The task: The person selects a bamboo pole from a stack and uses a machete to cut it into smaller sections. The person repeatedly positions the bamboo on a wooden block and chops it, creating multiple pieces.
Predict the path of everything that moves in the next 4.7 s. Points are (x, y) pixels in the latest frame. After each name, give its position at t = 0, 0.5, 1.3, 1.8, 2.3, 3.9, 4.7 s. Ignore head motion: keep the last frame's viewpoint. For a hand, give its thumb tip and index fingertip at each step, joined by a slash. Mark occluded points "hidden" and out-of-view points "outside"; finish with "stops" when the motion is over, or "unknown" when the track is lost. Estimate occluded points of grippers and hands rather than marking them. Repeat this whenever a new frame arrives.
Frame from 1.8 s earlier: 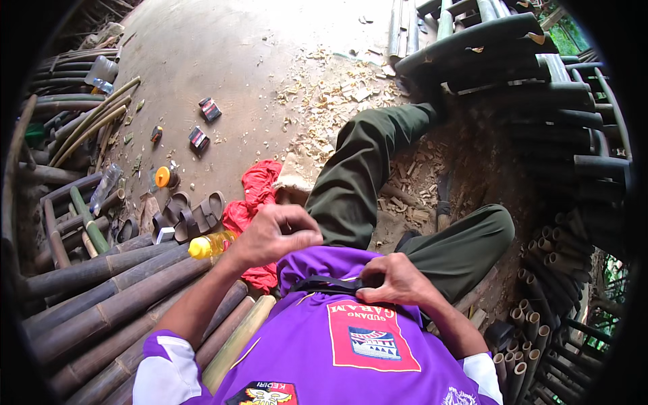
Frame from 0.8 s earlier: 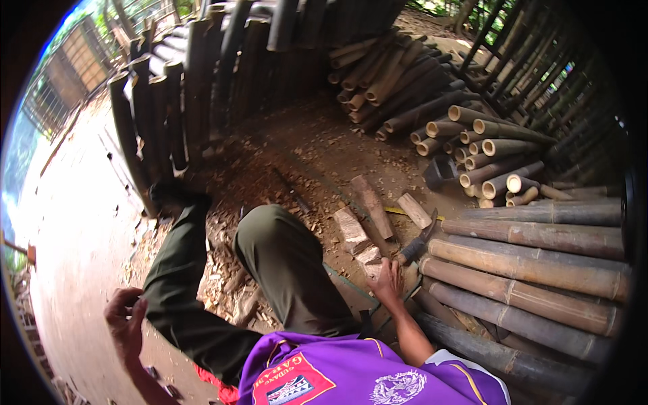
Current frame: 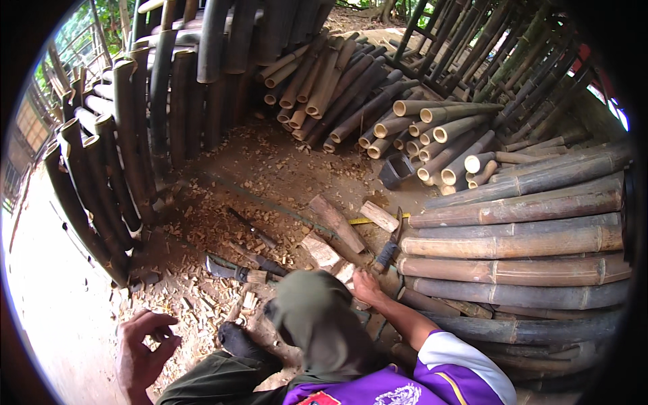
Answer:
long notched wooden block: (338, 265) (338, 265) (338, 265) (338, 265) hidden (338, 267) (239, 284)
straight gray knife: (257, 259) (257, 259) (269, 254) (322, 252) hidden hidden (340, 267)
thin dark chisel: (252, 228) (252, 228) (252, 228) (252, 228) (225, 196) hidden hidden
left hand: (178, 343)/(175, 324) (156, 328)/(145, 309) (149, 336)/(145, 325) (152, 334)/(144, 320) (150, 348)/(142, 332) (194, 340)/(187, 302) (235, 244)/(211, 173)
right hand: (346, 294)/(359, 270) (374, 300)/(381, 285) (301, 273)/(302, 264) (318, 257)/(328, 252) (228, 195)/(231, 188) (346, 294)/(350, 275) (215, 210)/(191, 222)

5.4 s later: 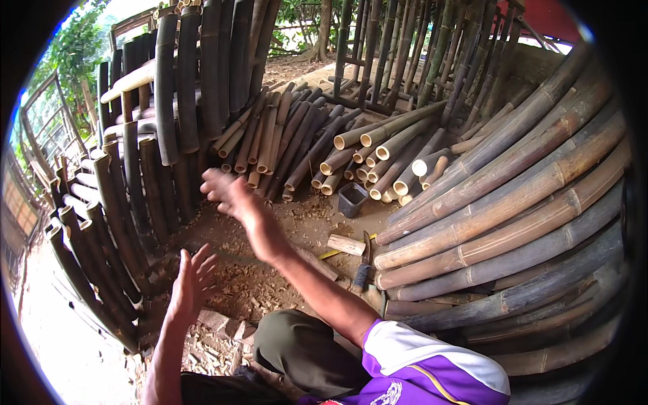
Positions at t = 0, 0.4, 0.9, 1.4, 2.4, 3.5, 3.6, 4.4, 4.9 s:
long blue-gray bamboo pole: (516, 299) (516, 299) (516, 299) (516, 299) (516, 299) (606, 252) (606, 255) (604, 266) (555, 298)
left hand: (195, 251)/(214, 244) (165, 241)/(202, 230) (135, 315)/(127, 292) (191, 356)/(182, 333) (173, 346)/(168, 329) (201, 318)/(197, 300) (200, 320)/(197, 302) (191, 333)/(190, 321) (185, 351)/(176, 334)
right hand: (241, 188)/(210, 176) (195, 261)/(188, 229) (342, 350)/(343, 348) (350, 350)/(348, 348) (326, 344)/(323, 346) (592, 247)/(603, 268) (597, 251)/(604, 270) (592, 258)/(606, 281) (582, 212)/(597, 213)

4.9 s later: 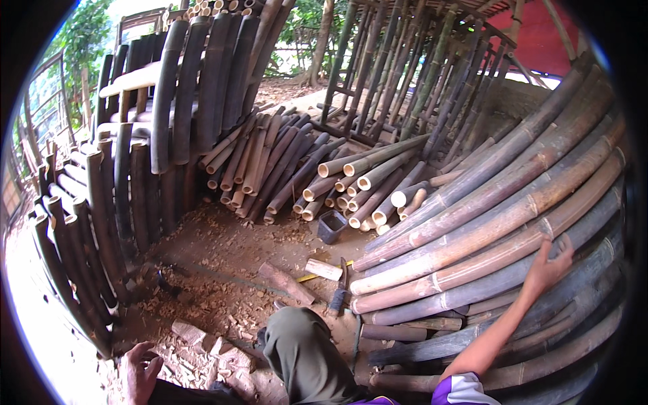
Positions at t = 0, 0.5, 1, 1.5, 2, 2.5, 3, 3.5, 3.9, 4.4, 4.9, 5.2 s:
green bamboo pole: (385, 169) (385, 169) (385, 169) (384, 169) (384, 171) (398, 160) (402, 163) (382, 184) (350, 215) (318, 235) (213, 344) (196, 369)
left hand: (159, 364)/(149, 346) (157, 378)/(151, 365) (154, 362)/(150, 357) (156, 345)/(150, 343) (160, 357)/(155, 356) (160, 363)/(155, 363) (159, 363)/(156, 364) (162, 339)/(158, 340) (295, 256)/(294, 263) (233, 332)/(221, 310) outside/(107, 396) (189, 404)/(179, 401)
right hand: (550, 235)/(565, 234) (364, 227)/(371, 228) (339, 214)/(344, 213) (353, 182)/(354, 174) (354, 177)/(358, 174) (378, 185)/(382, 182) (394, 184)/(397, 182) (364, 211)/(372, 213) (305, 275)/(314, 275) (357, 231)/(361, 222) (334, 256)/(317, 244) (269, 320)/(246, 303)

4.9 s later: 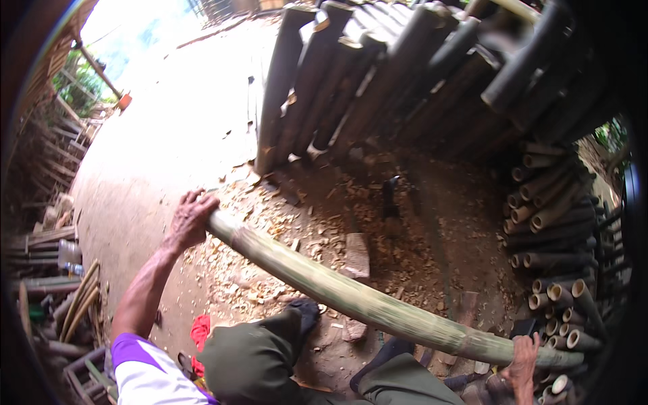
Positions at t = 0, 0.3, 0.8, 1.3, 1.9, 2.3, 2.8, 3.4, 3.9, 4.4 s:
green bamboo pole: (364, 302) (307, 268) (237, 252) (252, 252) (261, 248) (273, 256) (276, 261) (265, 255) (251, 252) (249, 252)
curved machete with dark handle: (467, 377) (467, 377) (467, 377) (467, 377) (467, 377) (467, 377) (467, 377) (461, 392) (370, 285) (354, 272)
left hand: (200, 219)/(209, 203) (272, 291)/(268, 274) (246, 246)/(259, 242) (193, 227)/(188, 232) (283, 282)/(294, 260) (288, 286)/(299, 256) (279, 279)/(289, 256) (273, 285)/(285, 258) (275, 283)/(283, 255) (274, 279)/(281, 260)
right hand: (504, 361)/(514, 340) (424, 348)/(433, 315) (451, 351)/(461, 298) (401, 331)/(407, 296) (346, 325)/(373, 314) (414, 358)/(431, 352) (422, 376)/(427, 380) (459, 388)/(453, 388) (382, 321)/(393, 300) (374, 305)/(382, 288)

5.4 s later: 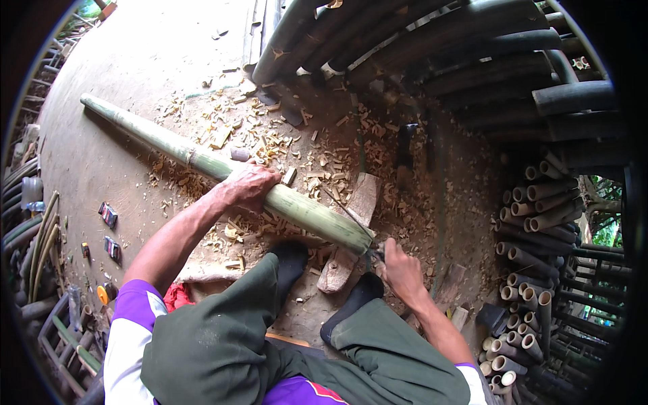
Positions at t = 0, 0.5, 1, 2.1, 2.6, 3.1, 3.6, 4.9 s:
curved machete with dark handle: (359, 225) (355, 221) (352, 210) (348, 213) (359, 221) (365, 226) (367, 223) (359, 209)

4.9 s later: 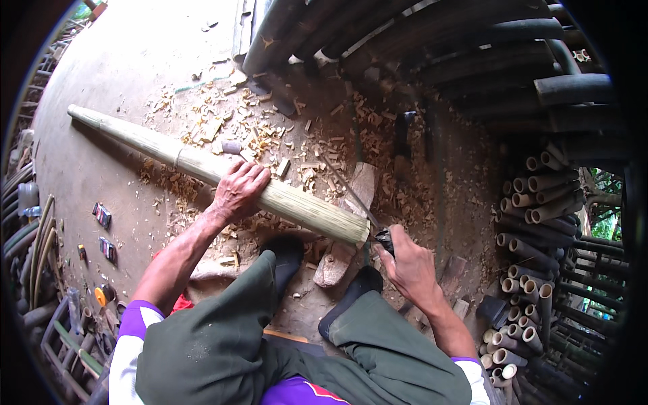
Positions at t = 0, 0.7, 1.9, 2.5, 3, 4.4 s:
left hand: (259, 193)/(266, 172) (248, 205)/(259, 179) (255, 201)/(263, 176) (258, 194)/(266, 171) (257, 191)/(264, 169) (250, 203)/(259, 174)

